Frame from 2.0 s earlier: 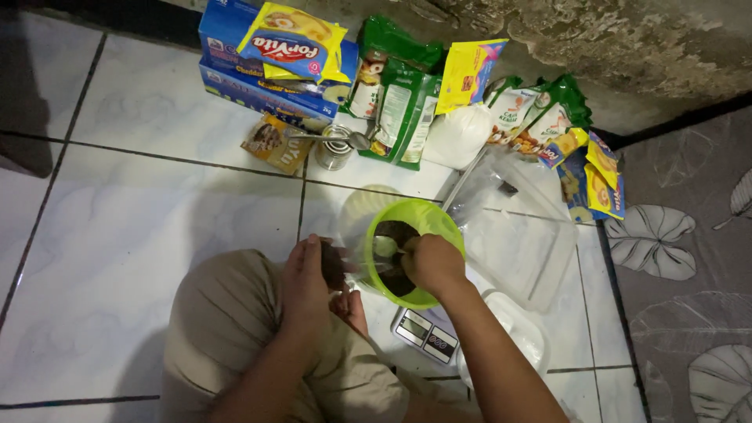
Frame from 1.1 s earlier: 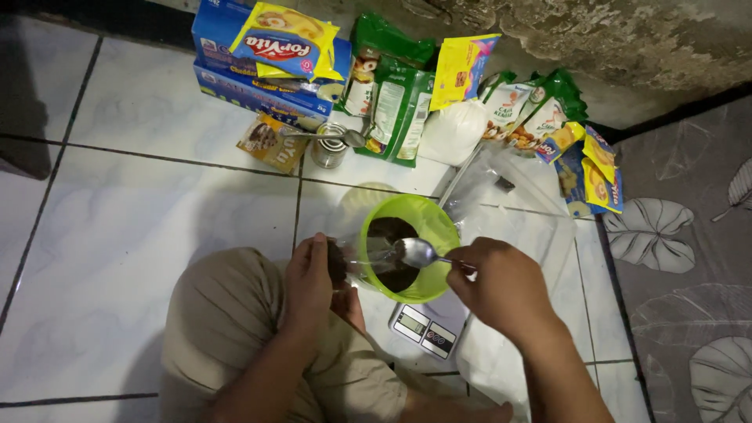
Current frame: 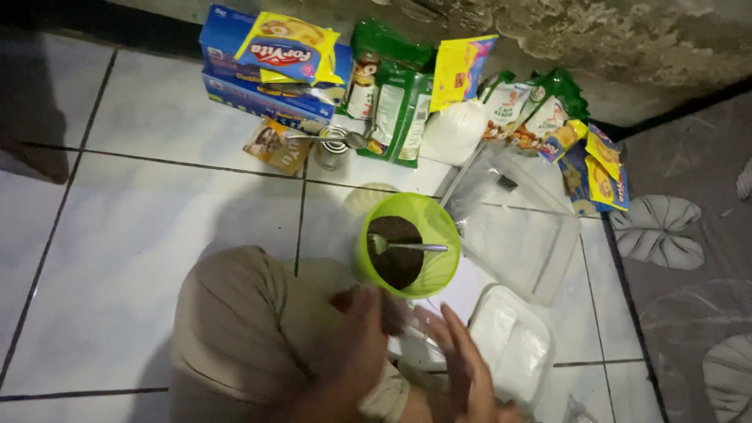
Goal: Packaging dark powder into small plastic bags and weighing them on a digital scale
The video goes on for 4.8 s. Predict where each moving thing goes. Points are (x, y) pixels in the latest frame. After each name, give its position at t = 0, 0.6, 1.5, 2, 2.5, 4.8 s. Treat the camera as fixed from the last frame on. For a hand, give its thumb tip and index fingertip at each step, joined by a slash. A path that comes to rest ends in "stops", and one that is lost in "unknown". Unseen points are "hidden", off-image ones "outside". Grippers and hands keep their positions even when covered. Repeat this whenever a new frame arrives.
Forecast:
small clear plastic bag: (397, 315) (472, 297) (465, 284) (463, 284) (464, 284) (506, 181)
left hand: (374, 297)/(383, 300) (451, 415)/(443, 397) (454, 410)/(435, 400) stops
right hand: (467, 353)/(448, 310) (498, 298)/(489, 292) (497, 293)/(496, 290) (494, 291)/(493, 289) (481, 290)/(489, 286) (495, 193)/(507, 196)

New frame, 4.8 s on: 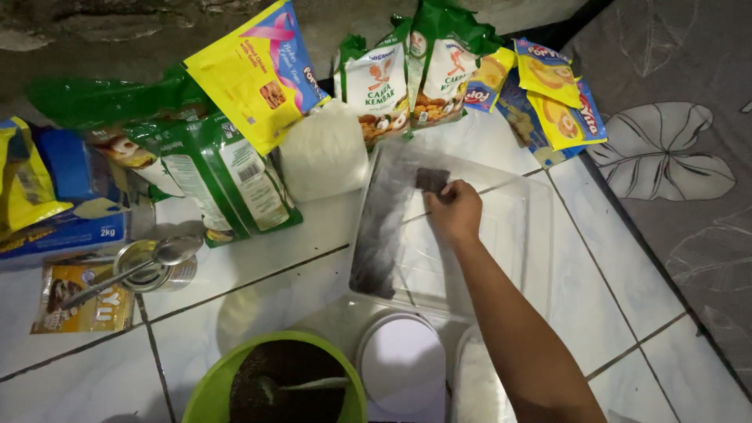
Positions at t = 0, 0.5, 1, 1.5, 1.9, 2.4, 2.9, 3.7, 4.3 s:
right hand: (430, 197)/(445, 196) (453, 210)/(472, 204) (482, 413)/(509, 401) (510, 404)/(510, 405) outside outside outside outside outside

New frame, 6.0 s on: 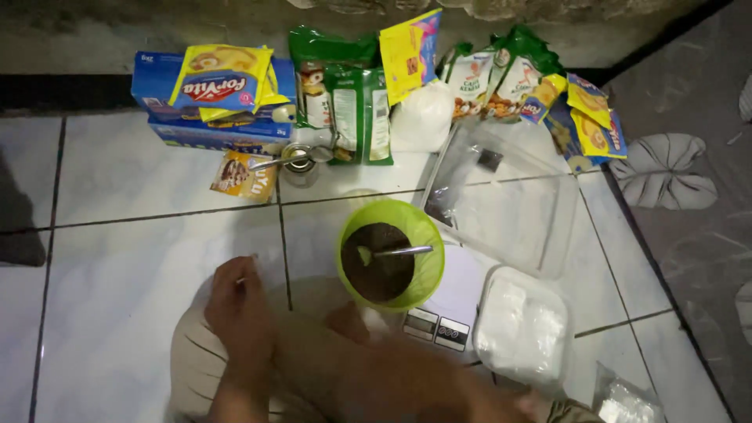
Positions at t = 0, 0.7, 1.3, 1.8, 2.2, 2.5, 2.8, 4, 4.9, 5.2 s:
metal spoon: (394, 251) (386, 254) (388, 256) (390, 258) (427, 245) (440, 252) (423, 252) hidden (439, 239) (429, 237)
small clear plastic bag: (256, 268) (323, 267) (336, 268) (334, 265) (368, 263) (382, 257) (391, 256) (360, 252) (369, 255) (373, 255)
left hand: (246, 271)/(254, 264) (314, 277)/(322, 269) (322, 272)/(323, 267) (317, 266)/(317, 261) (353, 261)/(354, 257) (368, 254)/(373, 250) (380, 252)/(385, 251) (335, 254)/(341, 253) (347, 254)/(352, 250) (353, 255)/(356, 249)
right hand: (472, 281)/(475, 267) (401, 262)/(392, 257) (389, 267)/(394, 264) (403, 258)/(404, 265) (434, 247)/(433, 248) (447, 251)/(445, 255) (433, 254)/(439, 258) (377, 256)/(381, 251) (444, 242)/(447, 247) (437, 238)/(443, 243)

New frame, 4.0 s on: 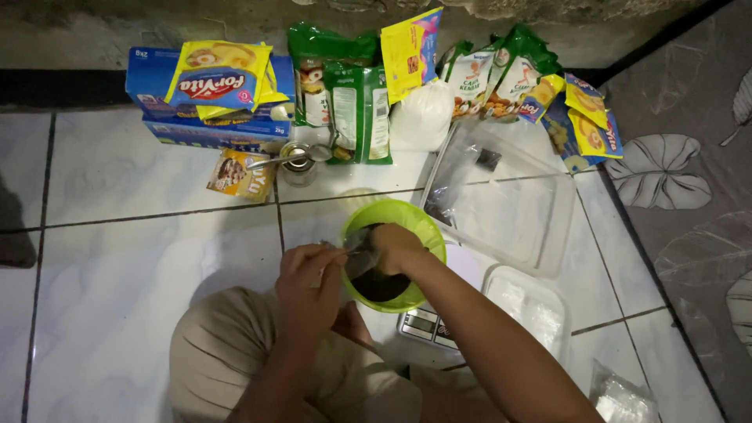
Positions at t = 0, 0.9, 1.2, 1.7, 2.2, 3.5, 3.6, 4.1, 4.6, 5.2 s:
metal spoon: hidden (440, 238) (430, 236) (410, 236) (392, 236) (395, 249) stops
small clear plastic bag: (361, 251) (370, 255) (374, 254) (365, 249) (364, 252) (501, 372) (501, 376) (509, 360) (454, 277) (457, 274)
left hand: (336, 254)/(342, 252) (348, 254)/(353, 249) (355, 254)/(357, 249) (355, 252)/(357, 250) (339, 255)/(344, 252) (483, 379)/(474, 352) (475, 370)/(471, 359) (458, 365)/(462, 370) (475, 412)/(467, 401) (476, 411)/(456, 406)
right hand: (376, 255)/(379, 250) (445, 242)/(448, 247) (439, 238)/(444, 243) (414, 244)/(421, 250) (411, 242)/(401, 241) (548, 364)/(502, 334) (544, 372)/(509, 339) (543, 348)/(523, 338) (480, 269)/(472, 267) (502, 274)/(500, 268)

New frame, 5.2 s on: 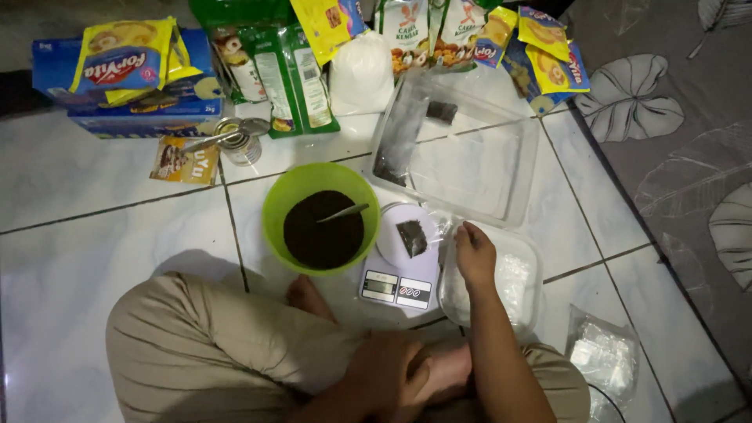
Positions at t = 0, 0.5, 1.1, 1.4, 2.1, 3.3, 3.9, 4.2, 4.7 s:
small clear plastic bag: (418, 235) (419, 236) (426, 234) (425, 269) (368, 248) (359, 248) stops
left hand: (431, 366)/(413, 364) (429, 365)/(412, 361) (431, 364)/(414, 364) (409, 317)/(400, 291) (364, 276)/(382, 278) (366, 279)/(382, 287) stops
right hand: (462, 229)/(463, 223) (462, 230)/(459, 227) (444, 239)/(445, 239) (446, 253)/(440, 253) (363, 220)/(347, 223) stops

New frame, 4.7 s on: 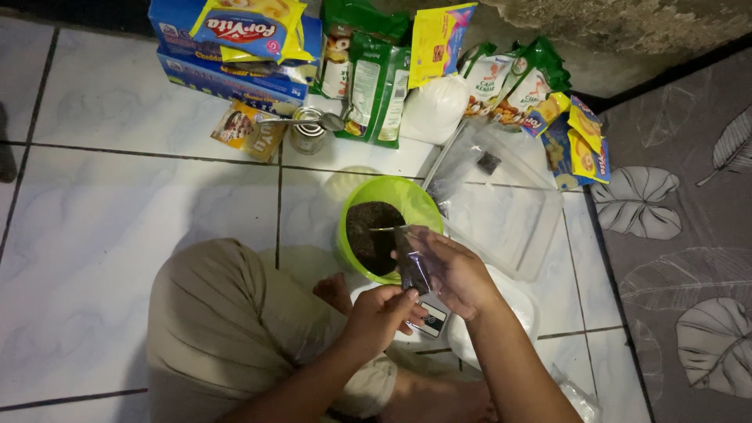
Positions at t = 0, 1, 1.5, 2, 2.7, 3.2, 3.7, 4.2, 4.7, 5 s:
small clear plastic bag: (416, 261) (455, 292) (443, 265) (449, 267) (449, 266) (449, 267) (466, 299) (421, 260) (416, 260) (414, 261)
left hand: (414, 292)/(421, 304) (411, 292)/(418, 282) (444, 390)/(429, 383) (444, 388)/(431, 380) (445, 388)/(429, 381) (443, 388)/(429, 380) (439, 330)/(428, 284) (414, 278)/(422, 276) (401, 269)/(412, 282) (403, 270)/(414, 280)
right hand: (429, 236)/(408, 230) (497, 287)/(478, 276) (468, 263)/(461, 258) (483, 268)/(486, 267) (483, 269)/(485, 269) (469, 273)/(477, 270) (492, 286)/(489, 272) (429, 237)/(407, 232) (430, 232)/(409, 225) (430, 233)/(409, 225)

